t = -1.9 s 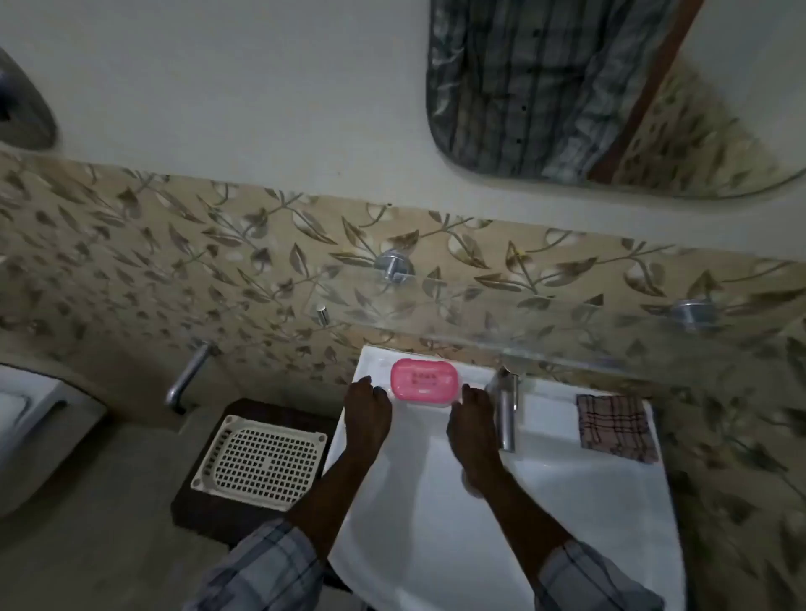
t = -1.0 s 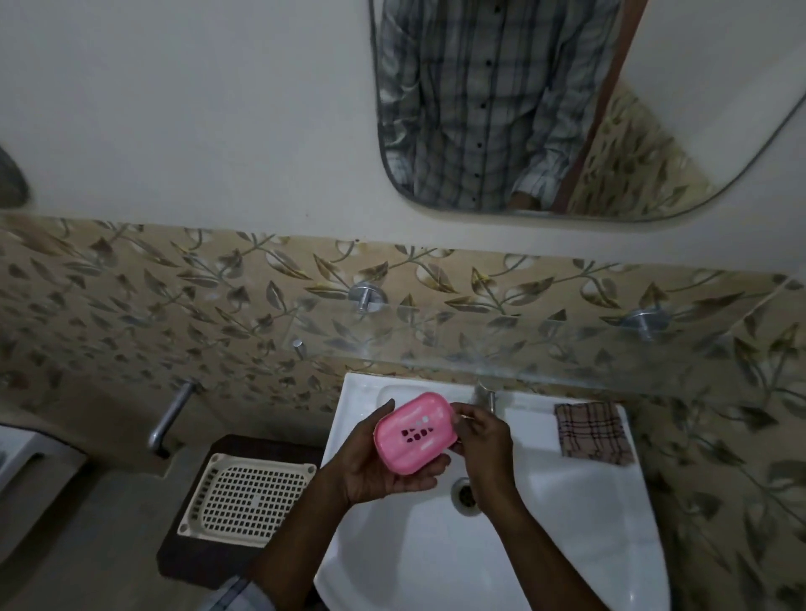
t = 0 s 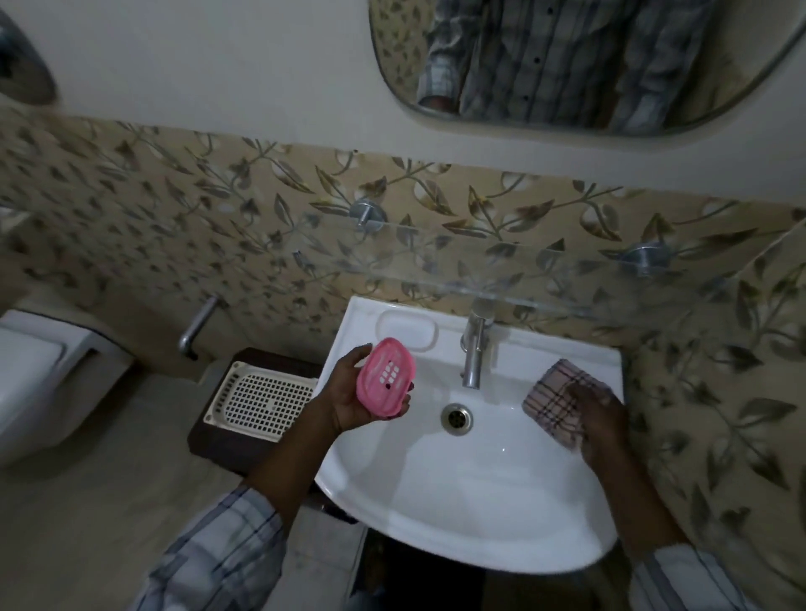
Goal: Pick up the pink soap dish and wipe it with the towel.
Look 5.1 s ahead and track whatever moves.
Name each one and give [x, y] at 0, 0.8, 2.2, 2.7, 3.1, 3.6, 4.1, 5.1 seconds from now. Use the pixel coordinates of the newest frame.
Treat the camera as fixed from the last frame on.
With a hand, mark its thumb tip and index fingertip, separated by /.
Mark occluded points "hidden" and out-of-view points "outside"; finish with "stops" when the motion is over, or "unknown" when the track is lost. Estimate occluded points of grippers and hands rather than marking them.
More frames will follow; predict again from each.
pink soap dish: [385, 377] [386, 400] [437, 377] [424, 381] [424, 391] [423, 367] [423, 354] [412, 359]
checkered towel: [563, 402] [401, 376] [446, 429] [473, 391] [459, 423] [427, 414] [431, 403] [406, 415]
left hand: [382, 351]/[408, 372] [403, 364]/[415, 386] [433, 351]/[457, 377] [431, 354]/[447, 373] [433, 358]/[448, 381] [423, 336]/[447, 359] [420, 330]/[439, 351] [407, 341]/[432, 361]
right hand: [557, 392]/[557, 377] [397, 374]/[393, 365] [456, 418]/[440, 399] [469, 408]/[450, 393] [465, 408]/[449, 398] [444, 397]/[429, 381] [438, 402]/[430, 385] [424, 419]/[401, 391]

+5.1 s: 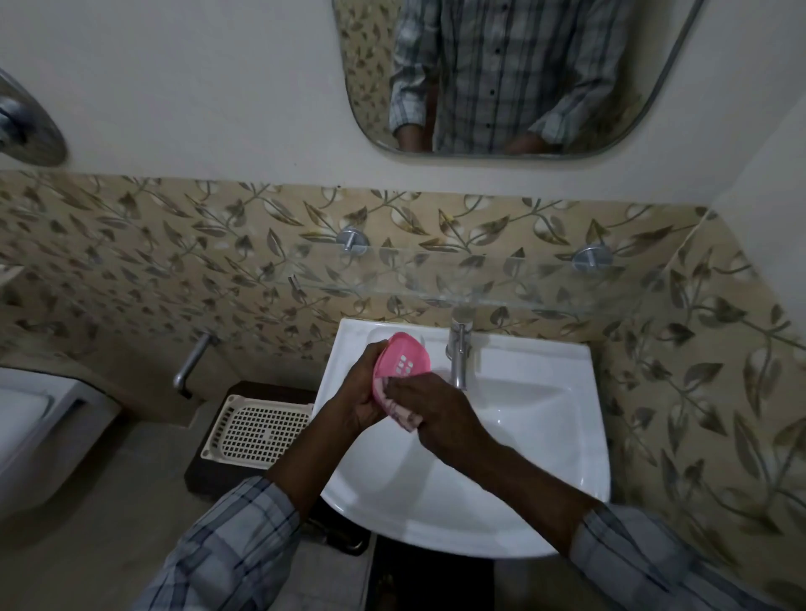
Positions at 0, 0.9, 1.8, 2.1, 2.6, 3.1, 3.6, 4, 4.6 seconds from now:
pink soap dish: [402, 363] [403, 363] [407, 370] [406, 370] [410, 378] [415, 390] [392, 372] [408, 367] [404, 368]
checkered towel: [401, 408] [447, 385] [445, 371] [448, 363] [425, 363] [429, 361] [468, 349] [461, 375] [459, 366]
left hand: [396, 346]/[420, 364] [396, 339]/[418, 348] [409, 343]/[434, 358] [406, 345]/[428, 361] [408, 346]/[436, 361] [418, 357]/[440, 369] [387, 343]/[415, 363] [398, 340]/[434, 355] [388, 351]/[426, 355]
right hand: [417, 414]/[395, 390] [452, 348]/[454, 352] [444, 384]/[427, 382] [447, 380]/[432, 384] [426, 363]/[412, 357] [428, 363]/[412, 358] [472, 337]/[475, 322] [470, 365]/[451, 354] [438, 382]/[443, 372]

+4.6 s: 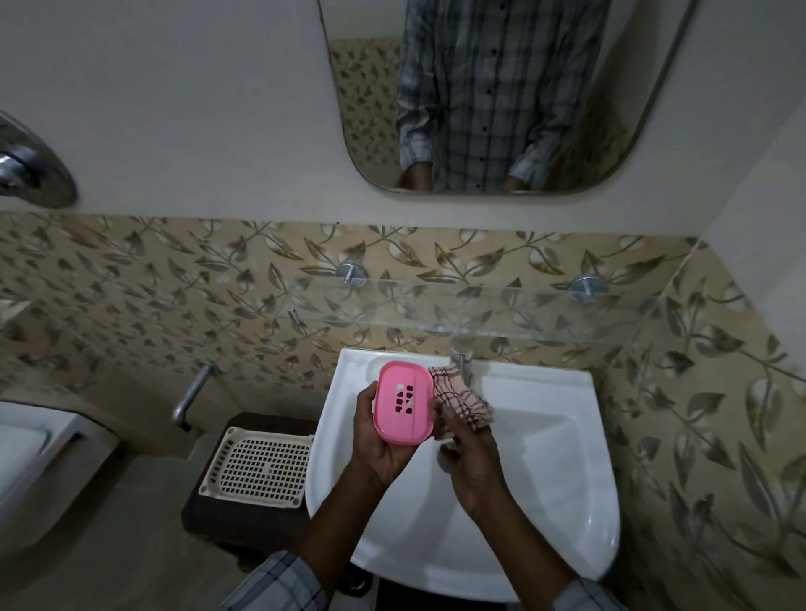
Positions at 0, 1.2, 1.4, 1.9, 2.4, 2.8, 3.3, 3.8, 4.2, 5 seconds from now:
pink soap dish: [403, 402] [436, 393] [410, 443] [417, 422] [398, 426] [407, 397] [414, 400] [411, 412] [409, 382] [404, 398]
checkered towel: [458, 398] [408, 433] [420, 414] [445, 383] [405, 431] [445, 372] [436, 361] [423, 378] [431, 384] [434, 366]
left hand: [387, 384]/[425, 387] [415, 395]/[433, 414] [411, 394]/[440, 410] [419, 395]/[442, 413] [417, 388]/[438, 399] [398, 372]/[426, 382] [405, 373]/[428, 380] [407, 376]/[434, 384] [396, 358]/[416, 365] [395, 367]/[424, 375]
right hand: [438, 415]/[443, 404] [427, 450]/[402, 423] [433, 414]/[421, 388] [434, 403]/[430, 382] [418, 419]/[403, 398] [451, 384]/[445, 370] [434, 369]/[429, 365] [425, 386]/[416, 364] [440, 402]/[421, 388] [462, 396]/[436, 349]

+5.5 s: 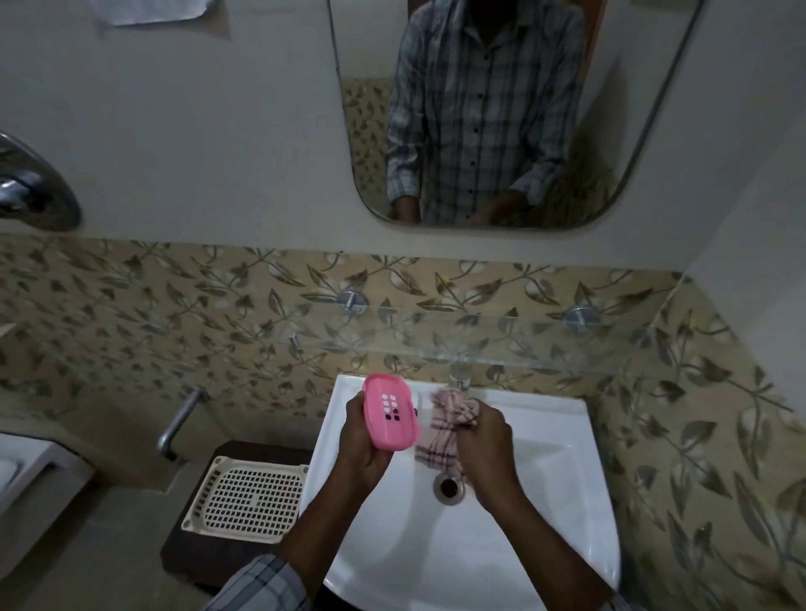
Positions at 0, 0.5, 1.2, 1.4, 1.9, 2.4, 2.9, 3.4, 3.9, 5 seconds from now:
pink soap dish: [389, 411] [423, 418] [406, 429] [402, 428] [398, 453] [418, 438] [408, 415] [413, 412] [409, 417] [410, 428]
checkered towel: [446, 430] [448, 474] [460, 455] [480, 399] [419, 426] [419, 415] [416, 456] [415, 442] [420, 461] [430, 454]
left hand: [370, 391]/[398, 390] [386, 406]/[395, 383] [399, 393]/[426, 418] [402, 395]/[434, 425] [413, 405]/[442, 421] [414, 402]/[437, 412] [402, 392]/[432, 408] [400, 389]/[424, 403] [409, 388]/[428, 406] [412, 391]/[438, 417]
right hand: [464, 431]/[446, 419] [443, 449]/[452, 435] [465, 440]/[461, 420] [471, 408]/[469, 382] [417, 435]/[406, 422] [427, 426]/[433, 418] [427, 455]/[407, 433] [430, 459]/[414, 431] [423, 459]/[406, 439] [437, 455]/[418, 446]

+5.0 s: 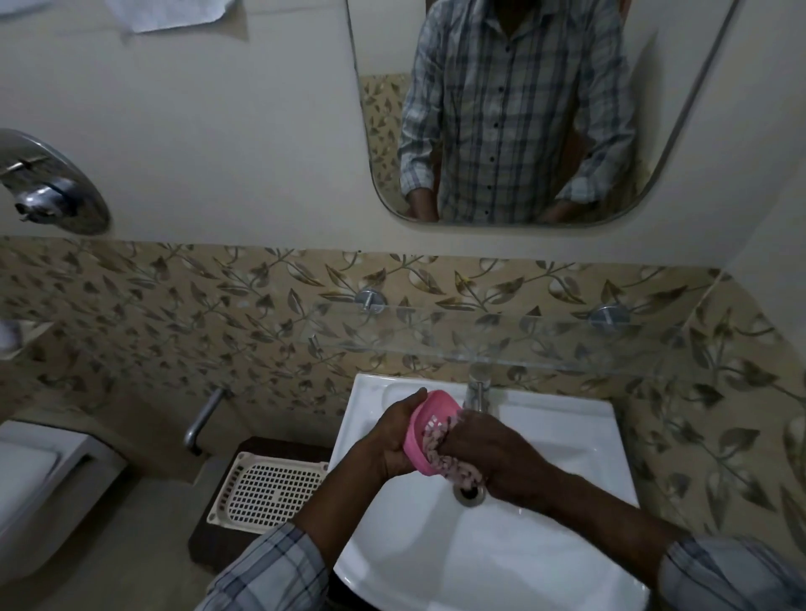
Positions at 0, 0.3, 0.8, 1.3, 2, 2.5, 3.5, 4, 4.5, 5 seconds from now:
pink soap dish: [429, 430] [428, 405] [432, 387] [444, 397] [438, 424] [421, 443] [425, 421] [412, 395] [418, 426] [450, 442]
checkered towel: [450, 456] [442, 427] [467, 428] [471, 429] [428, 446] [430, 446] [456, 434] [437, 419] [430, 428] [489, 407]
left hand: [431, 391]/[458, 418] [417, 375]/[447, 396] [422, 374]/[428, 368] [439, 377]/[439, 354] [431, 406]/[455, 428] [424, 416]/[448, 429] [399, 374]/[454, 406] [404, 408]/[435, 399] [412, 405]/[440, 406] [457, 431]/[459, 417]
right hand: [456, 458]/[438, 447] [440, 426]/[423, 414] [450, 415]/[438, 411] [440, 394]/[442, 397] [435, 470]/[425, 430] [437, 458]/[416, 431] [440, 444]/[450, 420] [431, 409]/[425, 404] [437, 439]/[420, 424] [472, 413]/[476, 389]

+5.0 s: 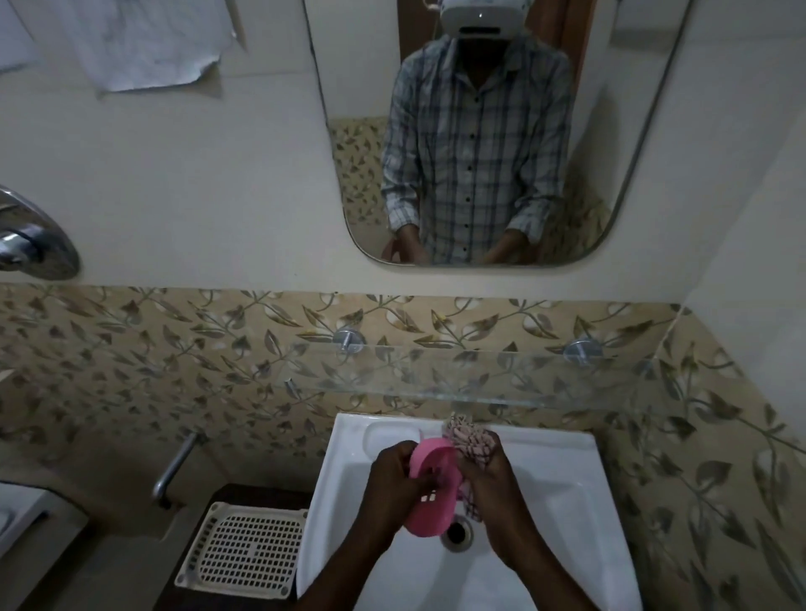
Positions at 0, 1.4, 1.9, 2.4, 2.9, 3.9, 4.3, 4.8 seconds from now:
pink soap dish: [431, 488] [420, 476] [410, 472] [422, 472] [413, 460] [420, 474] [440, 489] [433, 483]
checkered towel: [470, 448] [436, 447] [445, 445] [437, 435] [443, 445] [479, 485] [476, 468] [465, 487]
left hand: [438, 476]/[440, 461] [420, 471]/[427, 481] [410, 475]/[419, 463] [422, 451]/[423, 469] [411, 440]/[418, 446] [430, 460]/[439, 465] [436, 464]/[443, 474] [427, 446]/[436, 465]
right hand: [452, 456]/[456, 430] [413, 454]/[412, 443] [430, 450]/[415, 440] [431, 445]/[422, 437] [429, 452]/[424, 451] [475, 483]/[461, 467] [483, 446]/[480, 445] [458, 463]/[459, 458]

